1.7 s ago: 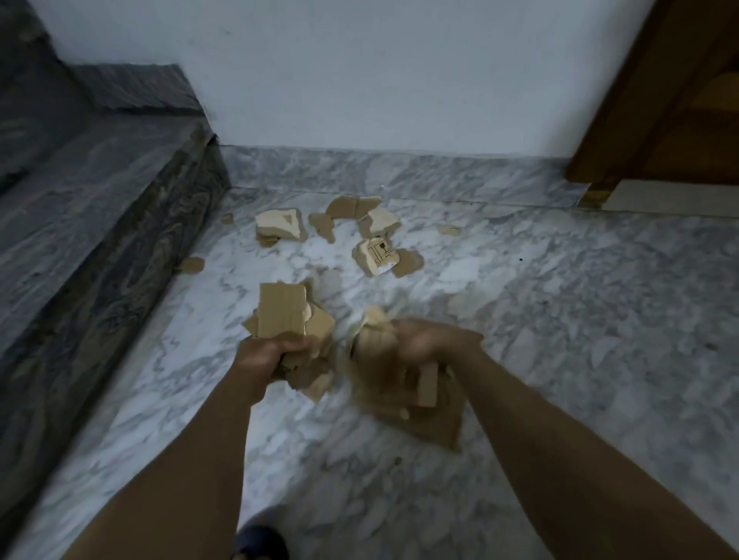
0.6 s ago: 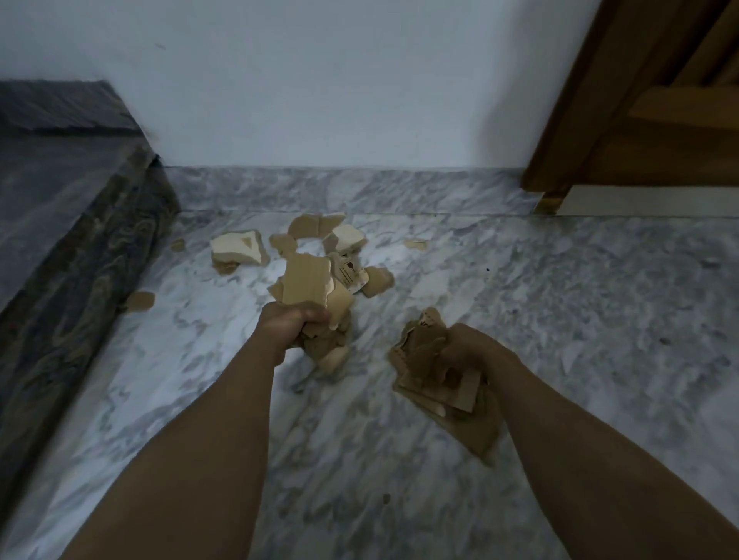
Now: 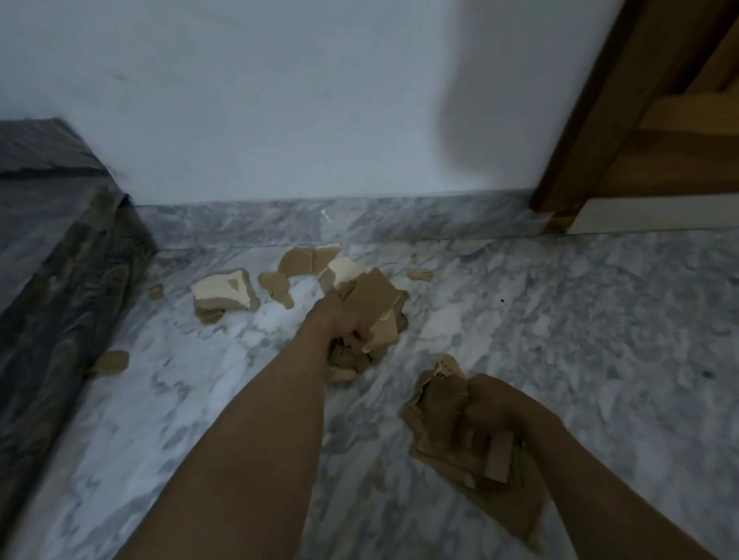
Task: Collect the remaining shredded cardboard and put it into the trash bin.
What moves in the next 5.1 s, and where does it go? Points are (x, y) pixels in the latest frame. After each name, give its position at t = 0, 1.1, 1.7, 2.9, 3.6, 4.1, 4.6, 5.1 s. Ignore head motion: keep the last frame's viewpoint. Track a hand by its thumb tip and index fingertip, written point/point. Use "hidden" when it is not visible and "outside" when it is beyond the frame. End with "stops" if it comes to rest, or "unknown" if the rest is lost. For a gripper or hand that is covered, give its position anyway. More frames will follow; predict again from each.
bunch of torn cardboard pieces: (367, 321) (295, 297) (262, 285) (226, 331) (120, 349) (146, 353) (171, 313) (217, 305)
stack of torn cardboard pieces: (468, 445) (385, 356) (353, 287) (308, 280) (261, 262) (231, 308) (298, 256) (289, 297)
left hand: (381, 339)/(349, 314) (305, 308)/(297, 300) (281, 289)/(269, 291) (250, 336)/(233, 333) (145, 350)/(131, 358) (166, 345)/(145, 356) (186, 311)/(183, 320) (233, 303)/(222, 307)
right hand: (456, 440)/(457, 434) (373, 359)/(367, 321) (323, 273)/(345, 258) (283, 281)/(298, 272) (227, 263)/(230, 249) (197, 319)/(210, 273) (265, 250)/(268, 236) (263, 307)/(257, 291)

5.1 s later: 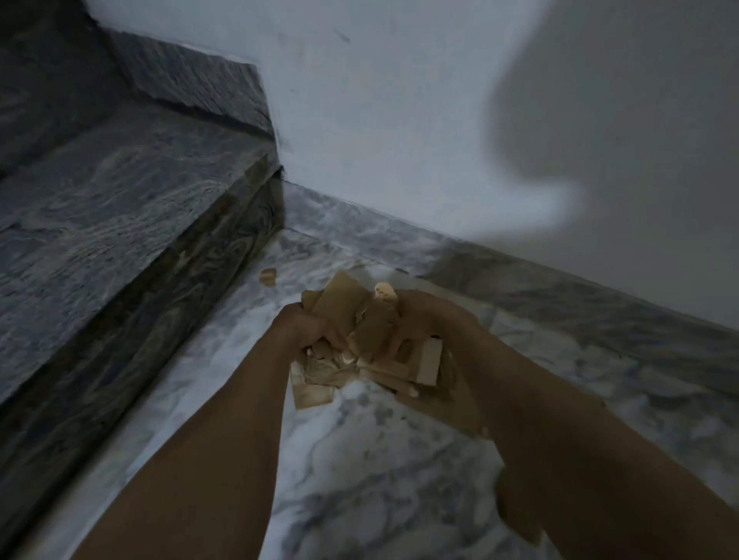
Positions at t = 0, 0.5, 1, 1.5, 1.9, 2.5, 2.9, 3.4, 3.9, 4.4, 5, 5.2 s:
bunch of torn cardboard pieces: (329, 333) (336, 339) (388, 350) (367, 346) (374, 333) (383, 402) (424, 401) (546, 509) (497, 476) (457, 511) outside hidden
stack of torn cardboard pieces: (410, 356) (461, 352) (514, 373) (465, 372) (524, 350) (476, 415) (569, 392) (629, 460) (619, 455) outside outside hidden
left hand: (352, 347)/(330, 329) (357, 351)/(338, 327) (410, 364)/(410, 352) (394, 352)/(403, 342) (393, 341)/(394, 329) (408, 422)/(383, 387) (450, 423)/(424, 389) (549, 533)/(516, 474) (506, 508)/(499, 458) (490, 553)/(468, 525) outside unknown
right hand: (378, 358)/(374, 327) (436, 322)/(435, 309) (516, 335)/(508, 320) (452, 361)/(448, 341) (513, 344)/(515, 324) (437, 402)/(462, 374) (544, 373)/(539, 353) (602, 452)/(600, 434) (600, 441)/(590, 419) (654, 549)/(638, 516) outside unknown

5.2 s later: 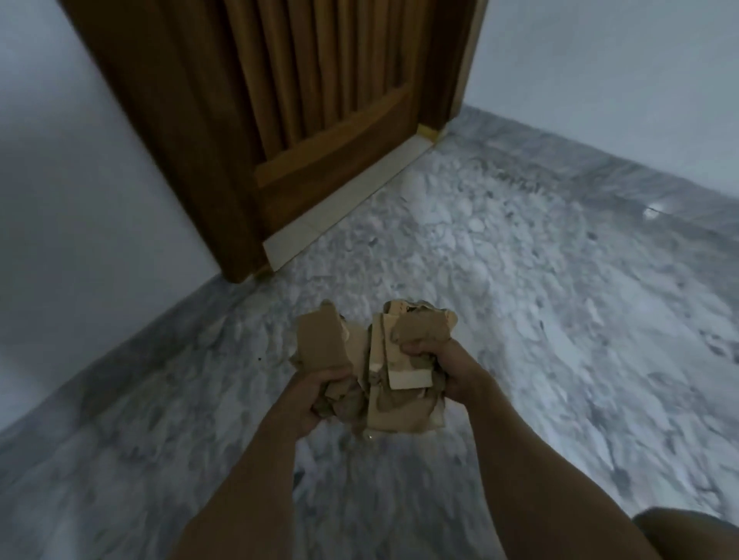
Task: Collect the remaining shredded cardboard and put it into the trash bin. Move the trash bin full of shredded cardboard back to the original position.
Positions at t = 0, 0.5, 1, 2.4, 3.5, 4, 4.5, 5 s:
bunch of torn cardboard pieces: (331, 358) (704, 136) outside outside outside stops
stack of torn cardboard pieces: (409, 367) outside hidden outside outside stops
left hand: (349, 374)/(344, 382) (737, 172)/(735, 163) unknown
right hand: (401, 348)/(398, 338) outside unknown

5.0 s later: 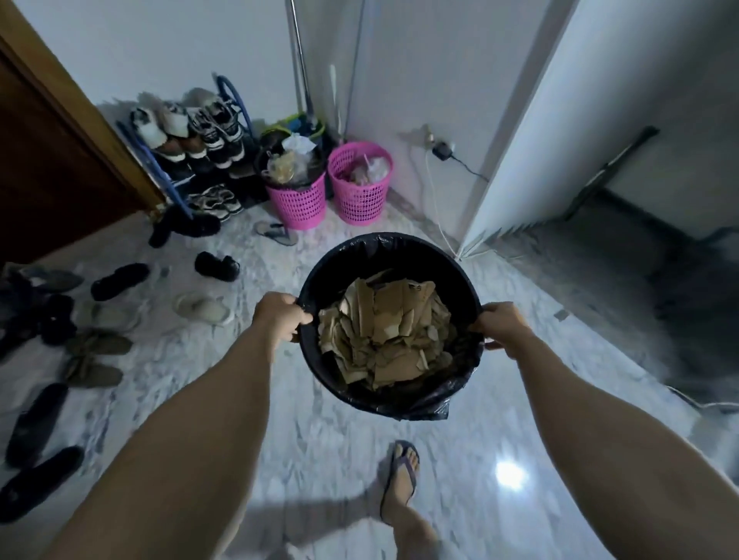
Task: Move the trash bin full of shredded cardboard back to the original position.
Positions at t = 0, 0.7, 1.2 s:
pink trash bin with black liner: (390, 326) (425, 210) (420, 227)
left hand: (309, 318)/(305, 310) (384, 207)/(382, 202) (387, 231)/(387, 228)
right hand: (476, 328)/(468, 323) (472, 211)/(468, 207) (461, 226)/(457, 227)

